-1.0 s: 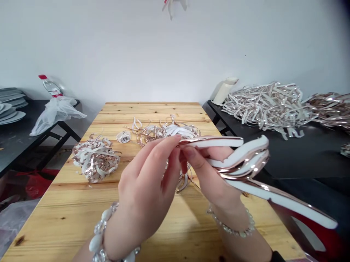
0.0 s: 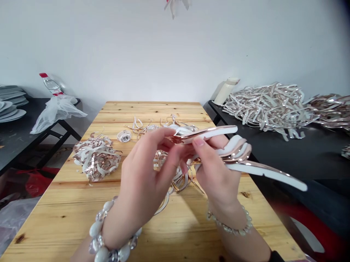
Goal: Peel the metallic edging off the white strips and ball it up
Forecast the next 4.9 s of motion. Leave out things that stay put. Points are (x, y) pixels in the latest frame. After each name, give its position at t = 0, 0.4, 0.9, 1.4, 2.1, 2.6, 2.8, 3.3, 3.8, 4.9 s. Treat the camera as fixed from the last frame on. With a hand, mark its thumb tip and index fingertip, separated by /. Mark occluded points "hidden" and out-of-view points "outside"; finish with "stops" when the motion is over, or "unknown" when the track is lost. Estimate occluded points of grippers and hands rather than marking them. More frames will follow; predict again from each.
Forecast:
bunch of white strips with metallic edging: (236, 157) (237, 163) (237, 150) (212, 148) (223, 137) (235, 148) (216, 137) (214, 139) (216, 135) (202, 145)
wavy white strip with metallic edging: (200, 134) (196, 137) (194, 133) (185, 130) (191, 130) (200, 133) (197, 129) (192, 139) (195, 143) (206, 146)
left hand: (177, 147)/(177, 136) (170, 144)/(175, 145) (150, 134)/(157, 135) (145, 130)/(151, 135) (178, 142)/(179, 158) (178, 144)/(177, 160) (181, 149)/(187, 162) (187, 155)/(187, 170) (191, 162)/(182, 181) (210, 208)/(196, 209)
right hand: (193, 136)/(187, 146) (191, 139)/(177, 149) (204, 129)/(199, 140) (208, 122)/(205, 133) (192, 124)/(192, 142) (197, 131)/(194, 143) (214, 116)/(214, 133) (190, 123)/(178, 141) (193, 119)/(190, 138) (195, 113)/(199, 132)

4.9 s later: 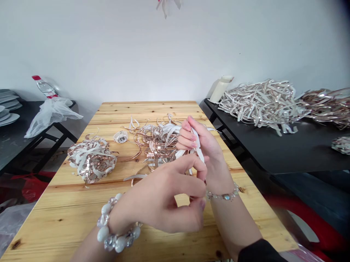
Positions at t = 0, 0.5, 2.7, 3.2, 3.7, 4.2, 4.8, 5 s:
bunch of white strips with metallic edging: (195, 143) (223, 133) (213, 126) (208, 124) (236, 121) (216, 136) (213, 139) (205, 141)
wavy white strip with metallic edging: (197, 144) (203, 137) hidden hidden hidden hidden hidden hidden
wavy white strip with metallic edging: hidden hidden (177, 130) (178, 131) (195, 118) (171, 144) (185, 171) (189, 177)
left hand: (200, 204)/(186, 205) (183, 153)/(173, 154) unknown
right hand: (187, 111)/(191, 130) (216, 105)/(203, 130) (183, 127)/(183, 130) (186, 133)/(188, 133) (201, 120)/(202, 118) (173, 140)/(173, 139) (169, 142)/(170, 149) (171, 146)/(168, 152)

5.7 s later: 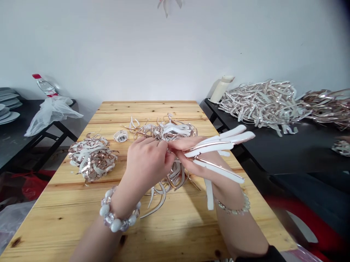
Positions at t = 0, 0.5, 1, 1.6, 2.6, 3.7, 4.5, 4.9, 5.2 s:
bunch of white strips with metallic edging: (213, 151) (212, 151) (214, 149) (211, 140) (213, 138) (213, 133) (222, 142) (219, 132) (212, 135)
wavy white strip with metallic edging: (208, 183) (208, 184) (205, 179) (171, 139) (180, 131) (201, 144) (192, 127) (193, 133) (201, 139)
left hand: (163, 150)/(161, 158) (164, 150)/(162, 157) (165, 146)/(164, 147) (170, 141)/(169, 148) (175, 140)/(177, 145) (188, 173)/(193, 183) (178, 145)/(179, 155) (183, 152)/(180, 163) (189, 166)/(182, 175)
right hand: (177, 152)/(173, 160) (176, 151)/(179, 162) (177, 148)/(171, 153) (169, 143)/(162, 142) (181, 128)/(172, 138) (202, 109)/(202, 121) (178, 128)/(172, 135) (194, 115)/(188, 130) (204, 112)/(202, 123)

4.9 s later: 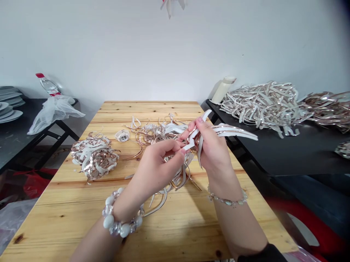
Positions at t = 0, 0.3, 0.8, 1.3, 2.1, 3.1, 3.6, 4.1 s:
bunch of white strips with metallic edging: (221, 132) (214, 135) (219, 134) (225, 140) (206, 137) (207, 146) (220, 140) (256, 127)
wavy white strip with metallic edging: (195, 133) (203, 139) (206, 136) (198, 127) (197, 138) (211, 148) hidden hidden
left hand: (185, 151)/(182, 162) (192, 166)/(184, 174) (202, 160)/(194, 149) (187, 149)/(185, 163) (196, 160)/(195, 178) (225, 211)/(209, 211) (164, 144)/(166, 150) (89, 134)/(98, 128)
right hand: (197, 116)/(190, 130) (206, 113)/(205, 124) (224, 108)/(215, 121) (193, 122)/(184, 127) (193, 117)/(191, 123) (198, 119)/(202, 118) (220, 114)/(226, 115) (264, 108)/(259, 99)

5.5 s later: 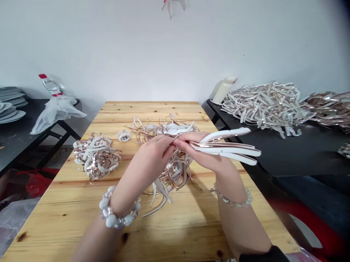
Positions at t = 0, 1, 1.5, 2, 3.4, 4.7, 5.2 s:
bunch of white strips with metallic edging: hidden (232, 148) (236, 152) hidden (209, 154) (218, 145) (217, 143)
wavy white strip with metallic edging: (178, 140) (201, 170) (199, 176) (209, 180) (188, 143) (184, 130) (191, 130)
left hand: (174, 146)/(175, 148) (174, 144)/(175, 141) (172, 143)/(175, 141) (172, 149)/(174, 151) (172, 157)/(163, 158) (176, 141)/(174, 151) (184, 144)/(186, 157)

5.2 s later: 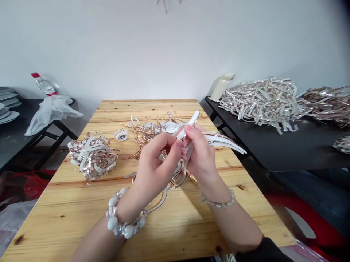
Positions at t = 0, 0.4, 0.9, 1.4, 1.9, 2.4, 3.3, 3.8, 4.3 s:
bunch of white strips with metallic edging: (213, 140) (203, 144) (205, 149) (211, 150) (212, 153) (221, 143) (221, 134) (212, 131) (210, 130)
wavy white strip with metallic edging: (187, 128) (192, 133) (205, 133) (200, 133) (209, 138) (178, 126) (194, 140) (194, 142) (191, 142)
left hand: (180, 142)/(182, 155) (196, 158)/(193, 168) (207, 176)/(197, 187) (118, 124)/(113, 125) (188, 159)/(179, 167) (173, 141)/(173, 155) (195, 166)/(189, 176) (195, 181)/(187, 194) (193, 179)/(191, 190)
right hand: (184, 124)/(186, 142) (191, 120)/(200, 138) (199, 115)/(208, 129) (217, 112)/(221, 133) (214, 119)/(221, 143) (208, 143)/(185, 146) (189, 121)/(197, 142) (187, 119)/(197, 139) (188, 116)/(196, 133)

